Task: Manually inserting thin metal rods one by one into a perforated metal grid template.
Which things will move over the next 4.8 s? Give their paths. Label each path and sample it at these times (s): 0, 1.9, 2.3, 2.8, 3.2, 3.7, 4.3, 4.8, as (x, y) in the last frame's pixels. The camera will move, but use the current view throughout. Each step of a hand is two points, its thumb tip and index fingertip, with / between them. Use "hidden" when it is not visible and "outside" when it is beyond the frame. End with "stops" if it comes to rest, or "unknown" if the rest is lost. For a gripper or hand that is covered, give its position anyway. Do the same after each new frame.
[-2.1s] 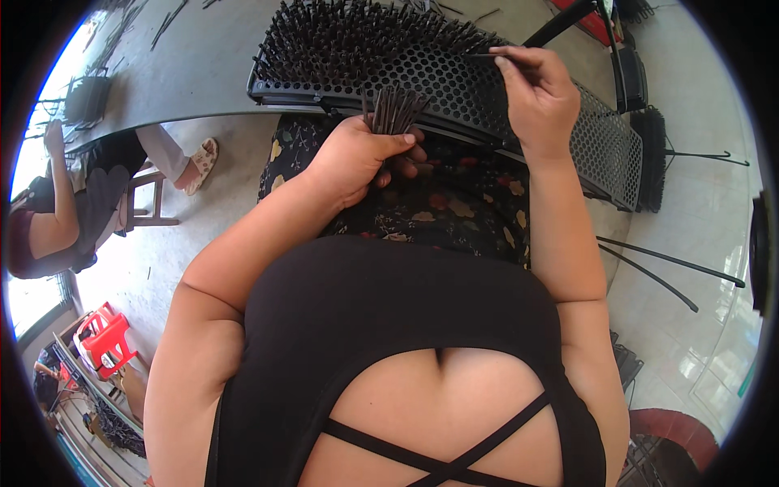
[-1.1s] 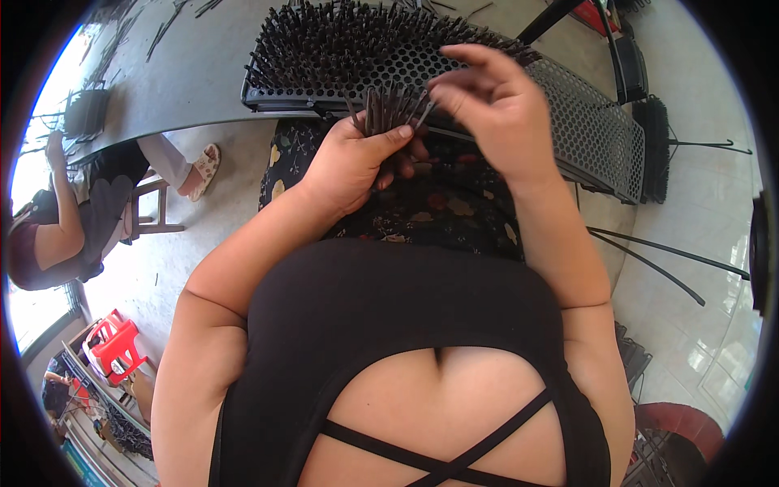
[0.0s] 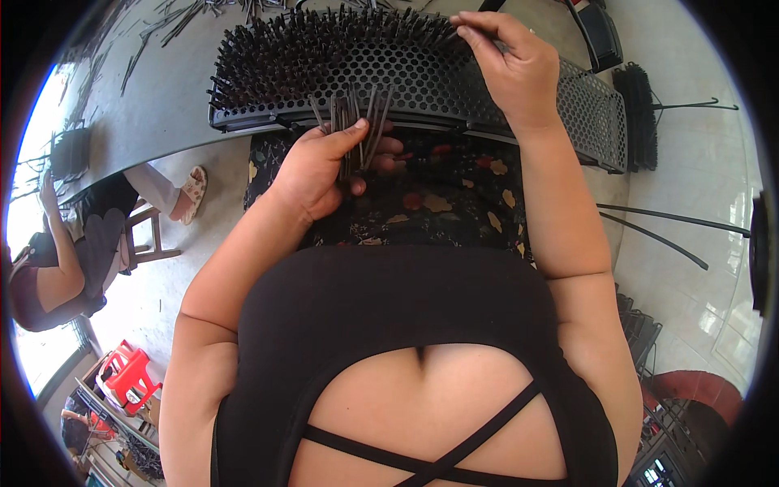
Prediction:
few thin dark rods: hidden (391, 111) (390, 92) (370, 33) (349, 17) hidden hidden hidden
left hand: (364, 120)/(383, 130) (376, 130)/(391, 132) (367, 129)/(383, 131) (361, 128)/(380, 129) (358, 129)/(373, 133) (365, 131)/(380, 132) (369, 134)/(378, 133) (368, 137)/(384, 131)
right hand: (463, 28)/(461, 20) (402, 89)/(399, 62) (404, 62)/(407, 44) (377, 28)/(381, 19) (364, 15)/(364, 0) (375, 35)/(358, 10) (446, 18)/(445, 9) (437, 12)/(436, 4)

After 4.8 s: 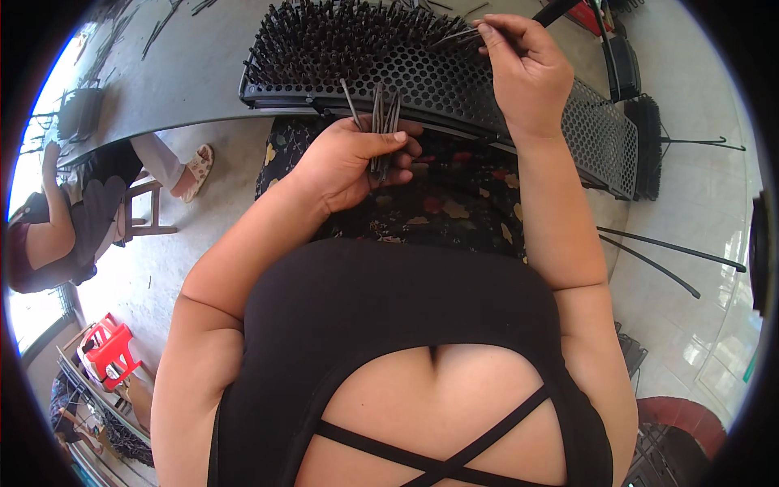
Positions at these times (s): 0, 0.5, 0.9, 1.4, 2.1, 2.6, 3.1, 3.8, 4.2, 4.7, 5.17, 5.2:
bundle of thin dark rods: (383, 125) (386, 124) (388, 119) (391, 111) (386, 116) (382, 114) (384, 114) (385, 115) (388, 109) (390, 109) (407, 121) (406, 123)
few thin dark rods: (460, 37) (426, 18) (432, 25) hidden hidden hidden hidden hidden hidden hidden hidden hidden
few thin dark rods: hidden hidden hidden (406, 101) (468, 70) (497, 49) (493, 53) (481, 55) (458, 32) hidden hidden hidden
left hand: (401, 134)/(416, 130) (398, 131)/(416, 128) (397, 127)/(409, 134) (401, 120)/(418, 124) (404, 129)/(416, 132) (402, 130)/(404, 131) (402, 130)/(406, 126) (402, 130)/(408, 126) (394, 123)/(406, 129) (396, 119)/(411, 127) (417, 134)/(437, 139) (419, 136)/(439, 141)
right hand: (486, 26)/(487, 18) (443, 24)/(438, 7) (443, 27)/(438, 12) (426, 87)/(427, 55) (498, 59)/(502, 47) (533, 50)/(539, 43) (524, 52)/(529, 44) (504, 56)/(506, 50) (472, 33)/(467, 23) (469, 38)/(461, 22) (438, 89)/(432, 65) (443, 88)/(437, 67)

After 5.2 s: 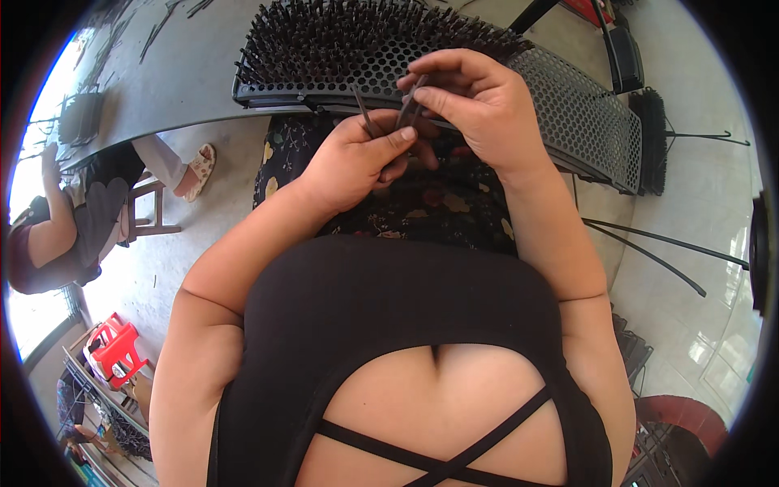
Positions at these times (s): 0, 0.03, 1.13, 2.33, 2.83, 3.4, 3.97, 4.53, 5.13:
bundle of thin dark rods: (399, 116) (399, 118) (397, 139) (394, 118) (392, 118) (394, 115) (412, 112) hidden hidden
few thin dark rods: (411, 103) (414, 105) (423, 133) (507, 49) (489, 41) (514, 38) hidden hidden hidden
left hand: (410, 129)/(432, 133) (412, 130)/(434, 135) (419, 146)/(432, 155) (411, 141)/(410, 135) (409, 142)/(407, 134) (409, 137)/(411, 132) (411, 127)/(425, 135) (440, 159)/(441, 142) (430, 153)/(432, 137)
right hand: (429, 82)/(423, 58) (435, 81)/(428, 60) (431, 131)/(428, 110) (529, 49)/(538, 35) (500, 42)/(502, 25) (527, 32)/(524, 17) (493, 47)/(485, 22) (540, 49)/(547, 26) (508, 48)/(503, 28)

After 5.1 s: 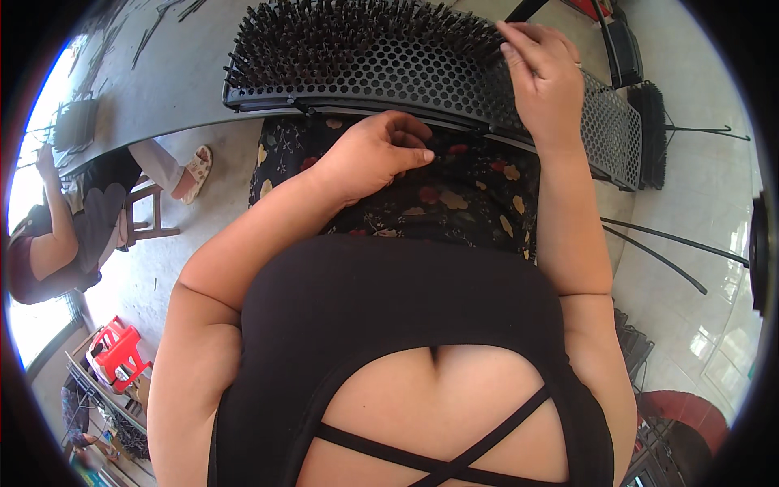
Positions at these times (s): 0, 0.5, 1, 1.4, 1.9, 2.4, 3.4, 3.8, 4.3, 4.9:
perforated metal grid rack: (394, 73) (381, 75) (379, 99) (380, 95) (384, 93) (385, 89) (387, 81) stops
left hand: (428, 155)/(429, 138) (181, 34)/(196, 20) outside outside outside outside outside outside unknown
right hand: (507, 46)/(501, 24) (515, 91)/(539, 46) (504, 111)/(536, 57) stops

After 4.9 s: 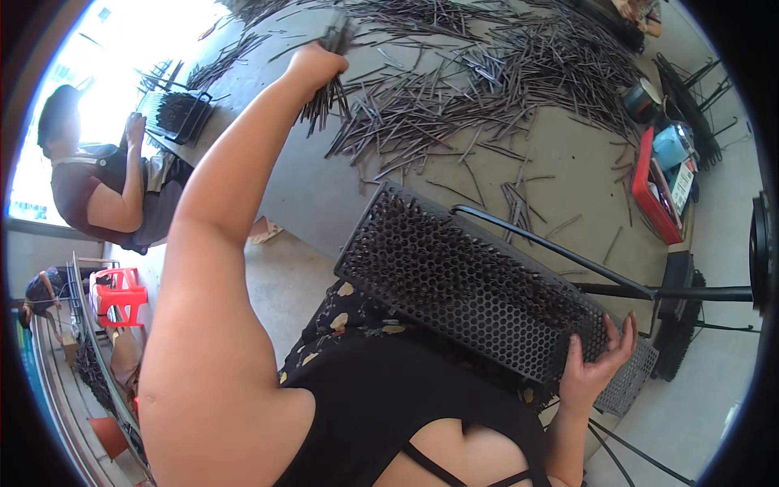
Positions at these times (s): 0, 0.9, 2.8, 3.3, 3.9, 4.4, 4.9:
bundle of thin dark rods: (326, 73) (283, 80) (269, 107) (279, 77) (460, 385) (438, 392) (427, 384)
perforated metal grid rack: (472, 290) (475, 285) (476, 286) (486, 272) stops
left hand: (342, 66)/(328, 59) (295, 74)/(278, 71) (288, 104)/(264, 97) (297, 78)/(291, 78) (445, 412)/(464, 397) (447, 401)/(462, 389) (436, 374)/(469, 358)
right hand: (578, 338)/(630, 316) (582, 335)/(612, 313) (587, 335)/(601, 316) (587, 328)/(606, 314) (459, 371)/(510, 319) (444, 367)/(474, 329) (440, 439)/(431, 445)

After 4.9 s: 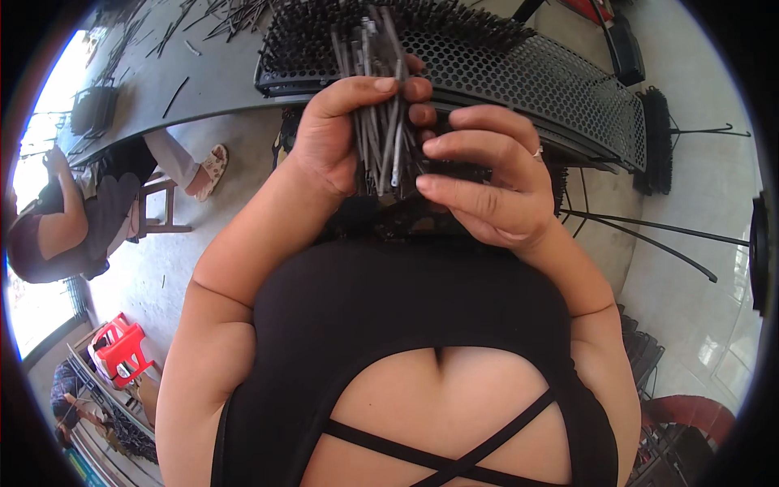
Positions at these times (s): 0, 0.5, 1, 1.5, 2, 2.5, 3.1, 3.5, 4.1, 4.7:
bundle of thin dark rods: (380, 112) (409, 135) (387, 134) (391, 139) (390, 137) (392, 134) (400, 138) stops
few thin dark rods: hidden (523, 36) (443, 21) (422, 41) (411, 11) hidden hidden hidden hidden hidden
few thin dark rods: hidden hidden hidden hidden hidden hidden hidden hidden (472, 25) (456, 24)
left hand: (378, 78)/(412, 60) (425, 160)/(424, 130) (407, 157)/(404, 127) (409, 154)/(410, 130) (409, 156)/(407, 131) (409, 163)/(413, 131) (416, 163)/(416, 138) (413, 168)/(416, 137) (418, 166)/(422, 139) (419, 167)/(422, 140)
right hand: (440, 192)/(428, 184) (544, 35)/(551, 26) (463, 19)/(466, 11) (451, 63)/(439, 58) (421, 14)/(420, 5) (404, 72)/(400, 59) (441, 20)/(442, 10) (424, 59)/(424, 47) (493, 4)/outside (469, 14)/(476, 6)

